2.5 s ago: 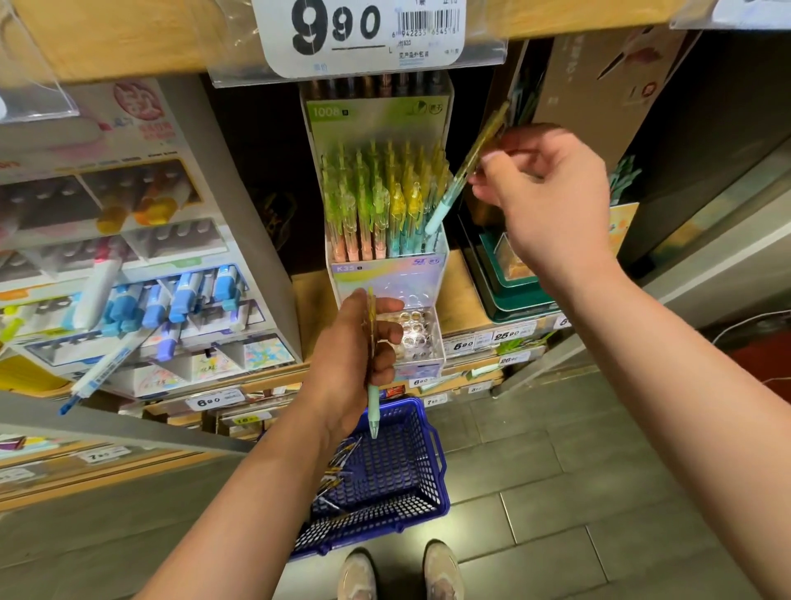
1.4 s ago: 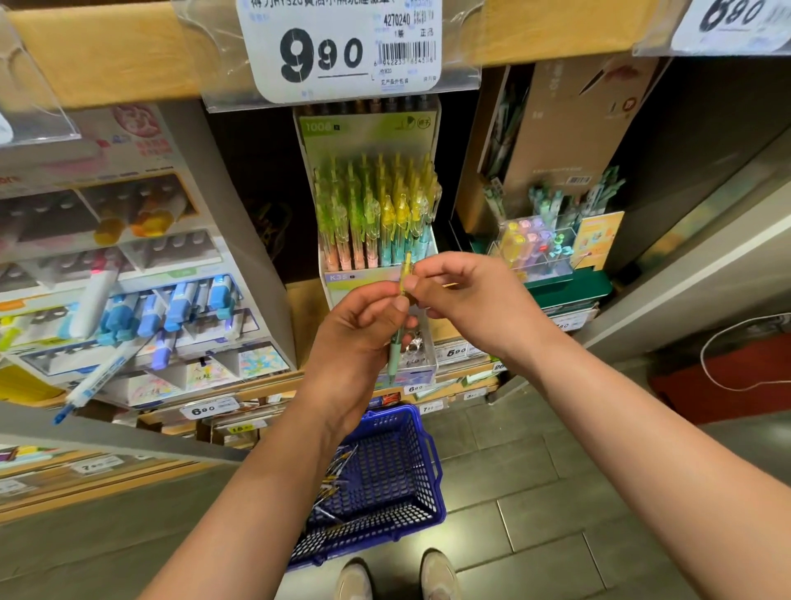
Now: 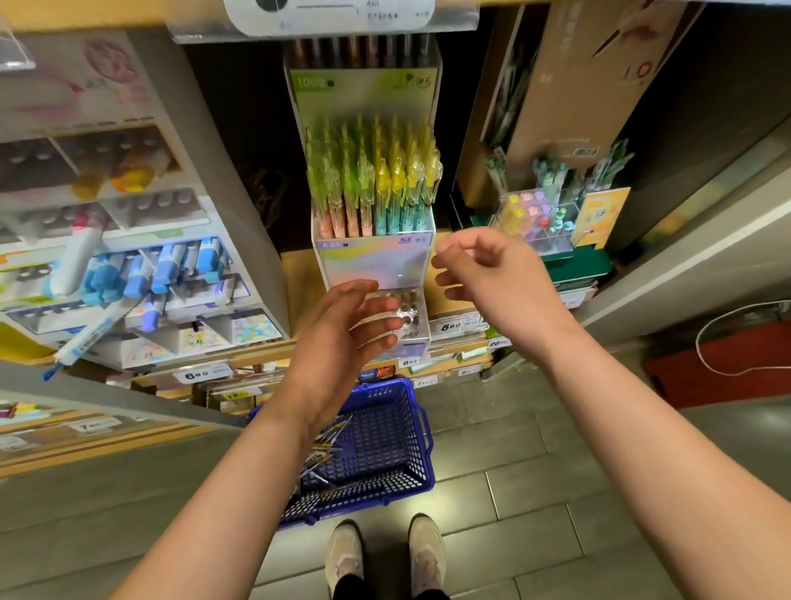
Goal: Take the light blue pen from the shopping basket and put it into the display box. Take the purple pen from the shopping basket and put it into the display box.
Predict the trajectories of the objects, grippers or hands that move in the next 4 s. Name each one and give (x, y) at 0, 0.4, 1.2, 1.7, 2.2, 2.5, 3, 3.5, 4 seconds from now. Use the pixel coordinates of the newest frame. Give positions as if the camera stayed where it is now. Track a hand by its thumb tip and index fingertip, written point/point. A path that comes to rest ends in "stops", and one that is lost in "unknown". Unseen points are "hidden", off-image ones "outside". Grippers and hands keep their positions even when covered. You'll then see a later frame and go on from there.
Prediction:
bunch of purple pens: hidden hidden hidden hidden hidden (305, 470) (284, 480) (289, 472) (292, 475)
left hand: (363, 288)/(381, 286) (323, 392)/(341, 391) (280, 495)/(284, 490) (274, 465)/(285, 465) (289, 462)/(295, 459) (301, 458)/(302, 453) (282, 457)/(285, 457) (287, 455)/(295, 456) (296, 456)/(300, 462)
right hand: (444, 248)/(438, 252) (397, 411)/(391, 413) (333, 494)/(331, 493) (329, 463)/(330, 455) (324, 456)/(328, 456) (317, 481)/(316, 480) (329, 447)/(329, 445) (308, 447)/(309, 447) (319, 447)/(319, 445)

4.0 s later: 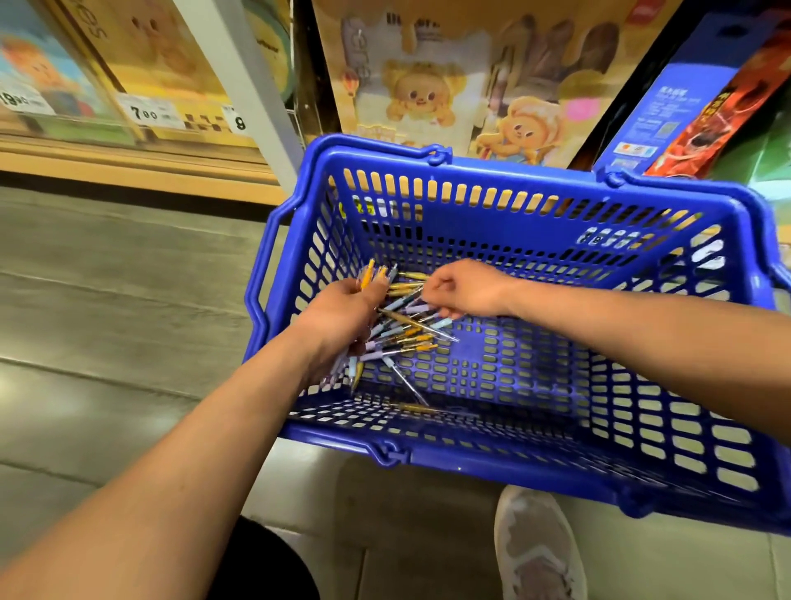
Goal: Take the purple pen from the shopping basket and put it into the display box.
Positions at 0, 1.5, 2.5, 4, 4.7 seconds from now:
bunch of purple pens: (360, 319) (357, 315) (358, 312) (347, 315) (378, 321)
left hand: (382, 280)/(385, 302) (378, 274)/(387, 287) (380, 274)/(395, 288) (372, 294)/(382, 290) (403, 291)/(431, 301)
right hand: (424, 302)/(422, 301) (421, 332)/(417, 325) (395, 276)/(393, 282) (405, 306)/(413, 295) (400, 277)/(405, 286)

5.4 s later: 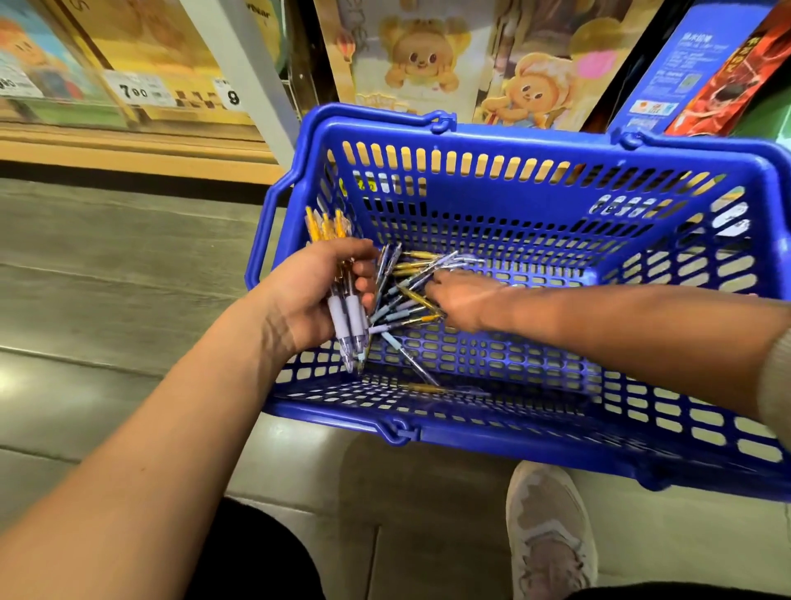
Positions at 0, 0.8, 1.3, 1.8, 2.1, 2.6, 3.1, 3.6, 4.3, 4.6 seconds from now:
bunch of purple pens: (340, 288) (342, 287) (353, 296) (360, 301) (360, 297) (350, 293) (363, 290) (413, 299) (385, 282) (370, 281)
purple pen with orange top: hidden (467, 358) (461, 316) (400, 293) hidden hidden hidden hidden hidden hidden
purple pen with orange top: hidden hidden hidden hidden hidden (430, 299) (448, 277) (439, 294) hidden hidden
left hand: (376, 250)/(376, 254) (379, 257)/(378, 256) (387, 269)/(396, 270) (388, 277)/(401, 285) (386, 271)/(396, 279) (385, 274)/(382, 279) (395, 271)/(400, 268) (439, 279)/(446, 283) (412, 256)/(418, 256) (398, 248)/(405, 251)
right hand: (459, 317)/(433, 293) (485, 358)/(480, 345) (453, 316)/(455, 308) (396, 269)/(398, 286) (394, 268)/(378, 277) (458, 283)/(434, 281) (436, 264)/(438, 260) (435, 261)/(426, 250) (455, 307)/(437, 294) (426, 335)/(413, 332)

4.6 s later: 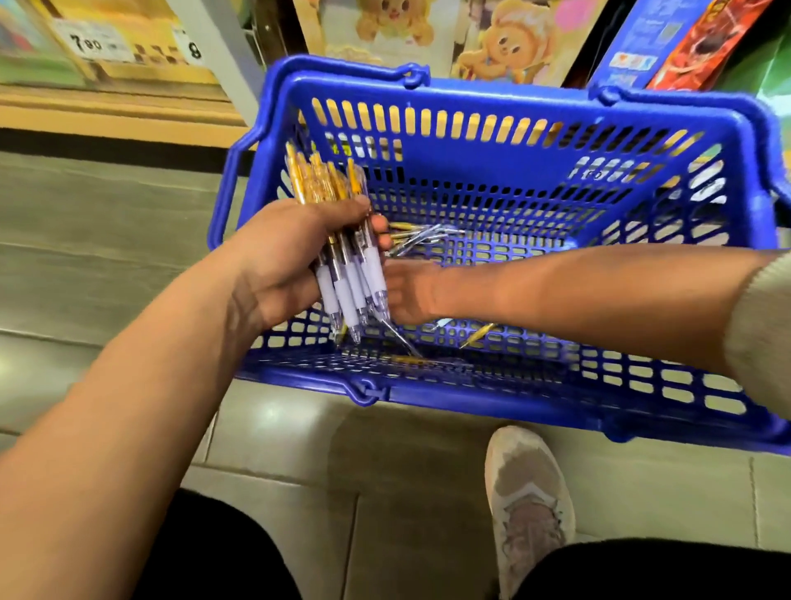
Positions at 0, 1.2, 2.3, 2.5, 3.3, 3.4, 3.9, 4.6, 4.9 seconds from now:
bunch of purple pens: (340, 242) (287, 209) (284, 209) (292, 211) (366, 238) (401, 239) (592, 504) hidden hidden
purple pen with orange top: hidden (356, 252) (356, 252) (356, 247) (415, 232) (452, 210) hidden hidden hidden
left hand: (368, 208)/(376, 211) (313, 169)/(322, 172) (312, 166)/(319, 169) (318, 167)/(326, 170) (403, 211)/(412, 222) (432, 217)/(435, 227) unknown
right hand: (407, 308)/(394, 305) (461, 240)/(429, 229) (393, 274)/(383, 273) (363, 267)/(373, 271) (407, 231)/(398, 239) (441, 215)/(433, 222) unknown

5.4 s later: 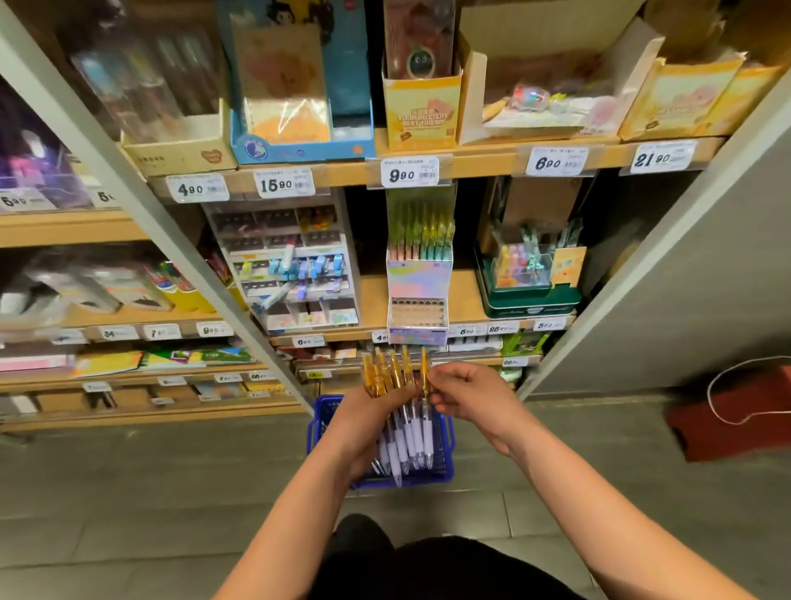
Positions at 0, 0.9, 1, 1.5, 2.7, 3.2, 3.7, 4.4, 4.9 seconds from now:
bunch of purple pens: (394, 414) (356, 333) (356, 329) (353, 322) (360, 318) (363, 323) (358, 328) (360, 325) (371, 324)
purple pen with orange top: (426, 406) (395, 326) (410, 302) (397, 286) (387, 278) (387, 278) hidden hidden hidden
purple pen with orange top: hidden hidden hidden hidden (373, 312) (411, 270) (398, 283) (397, 298) hidden
left hand: (414, 391)/(418, 384) (372, 316)/(375, 317) (371, 312)/(372, 312) (369, 301)/(366, 303) (377, 299)/(375, 298) (376, 306)/(374, 307) (372, 307)/(370, 308) (374, 306)/(369, 303) (391, 306)/(388, 305)
right hand: (429, 377)/(423, 378) (409, 307)/(407, 307) (423, 297)/(423, 297) (405, 280)/(405, 279) (369, 287)/(374, 297) (418, 265)/(420, 261) (399, 275)/(401, 273) (403, 297)/(405, 303) (385, 298)/(386, 295)

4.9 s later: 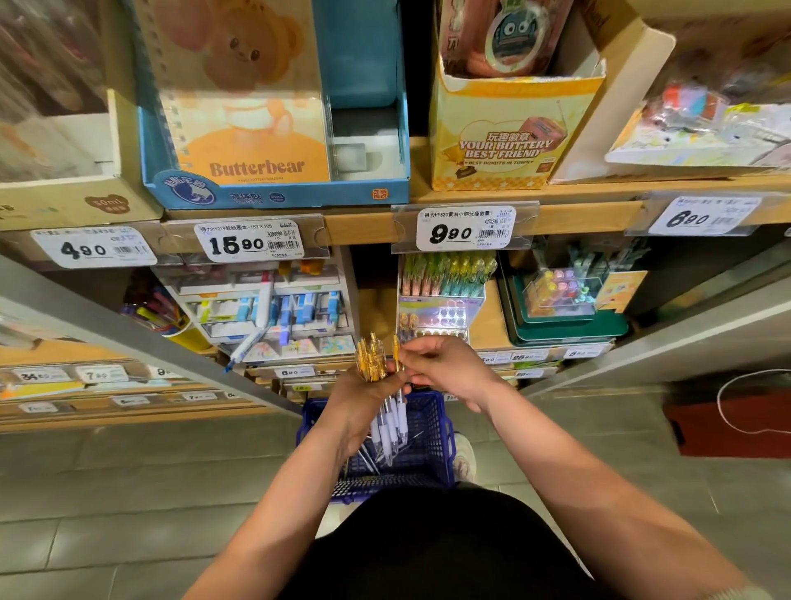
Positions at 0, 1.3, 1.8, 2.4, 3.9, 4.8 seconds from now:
bunch of purple pens: (382, 398) (370, 395) (380, 396) (379, 395) (367, 394) (354, 399)
purple pen with orange top: (399, 386) (409, 331) hidden hidden hidden hidden
purple pen with orange top: hidden hidden (398, 376) (436, 322) hidden hidden
purple pen with orange top: hidden hidden hidden hidden (429, 328) (409, 340)
left hand: (409, 373)/(404, 367) (384, 365)/(385, 360) (396, 367)/(397, 364) (388, 362)/(391, 363) (379, 367)/(380, 365) (363, 367)/(366, 364)
right hand: (400, 357)/(400, 349) (413, 338)/(410, 343) (397, 343)/(396, 344) (443, 319)/(443, 310) (438, 325)/(443, 318) (410, 347)/(409, 348)

